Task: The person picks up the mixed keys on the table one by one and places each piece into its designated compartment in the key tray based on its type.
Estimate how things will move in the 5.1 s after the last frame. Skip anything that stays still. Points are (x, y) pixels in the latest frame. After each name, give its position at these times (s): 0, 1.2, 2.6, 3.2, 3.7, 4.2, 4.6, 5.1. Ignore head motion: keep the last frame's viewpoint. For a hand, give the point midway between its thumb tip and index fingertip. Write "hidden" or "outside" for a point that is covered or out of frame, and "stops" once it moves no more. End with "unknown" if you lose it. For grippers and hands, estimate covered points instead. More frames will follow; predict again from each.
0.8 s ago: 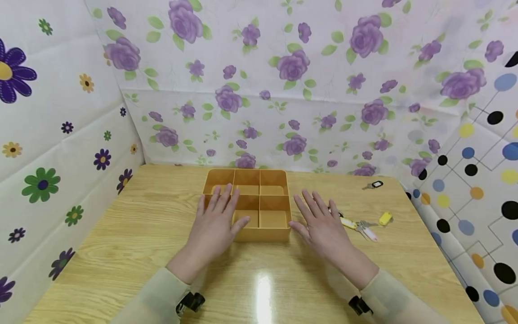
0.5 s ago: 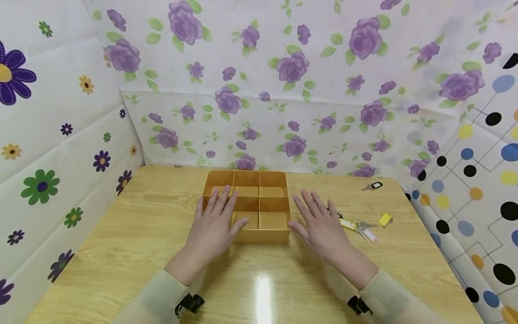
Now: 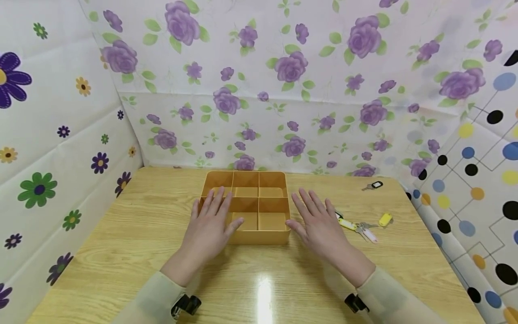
orange six-compartment tray: (246, 206) (245, 206) (249, 204) (253, 202) stops
right hand: (286, 207) (275, 212) (277, 211) (280, 209) unknown

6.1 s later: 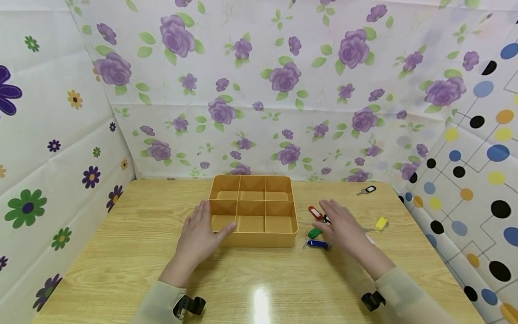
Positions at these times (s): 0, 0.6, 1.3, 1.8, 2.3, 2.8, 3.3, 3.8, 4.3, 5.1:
key with blue tag: (319, 244) (319, 244) (319, 244) (318, 246) (319, 245) (319, 246) (317, 241) (314, 243) (331, 245) (332, 244)
right hand: (312, 211) (318, 227) (319, 242) (320, 245) (324, 239) (329, 244) (325, 237) (310, 240) (321, 245) (325, 242)

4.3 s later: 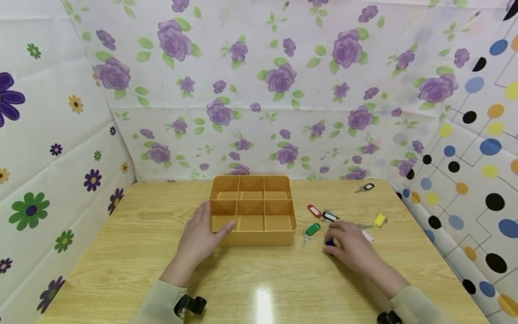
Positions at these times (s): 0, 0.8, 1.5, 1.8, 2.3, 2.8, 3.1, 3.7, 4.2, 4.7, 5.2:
key with blue tag: (329, 242) (331, 241) (334, 239) (334, 239) (333, 240) (331, 240) (330, 240) (328, 233) (324, 223) (316, 213) (305, 204)
right hand: (320, 243) (324, 239) (331, 240) (331, 241) (330, 241) (328, 238) (328, 239) (326, 232) (323, 221) (316, 212) (305, 202)

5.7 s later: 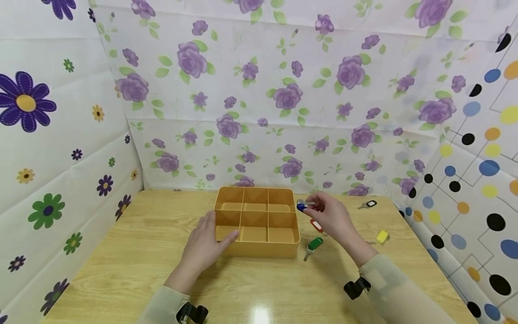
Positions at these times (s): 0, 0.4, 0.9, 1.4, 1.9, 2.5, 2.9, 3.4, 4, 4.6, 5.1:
key with blue tag: (302, 206) (298, 202) (292, 198) (287, 197) (280, 210) stops
right hand: (301, 206) (297, 201) (291, 198) (286, 196) (280, 192) (285, 193) (293, 195) (304, 197) (317, 206) (320, 218) (320, 224)

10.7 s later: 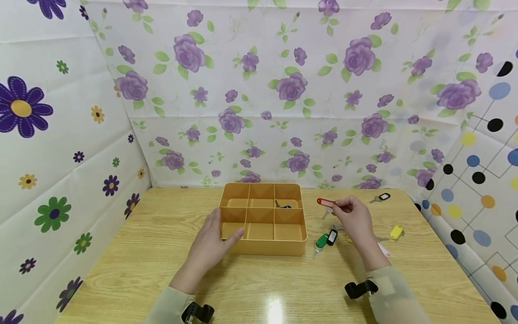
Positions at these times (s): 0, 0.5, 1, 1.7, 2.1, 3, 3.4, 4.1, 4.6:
key with red tag: (325, 202) (321, 195) (315, 192) (297, 188) (288, 187) (270, 189) (265, 190) (264, 190) hidden
right hand: (329, 205) (324, 192) (316, 191) (298, 188) (289, 187) (272, 190) (266, 192) stops

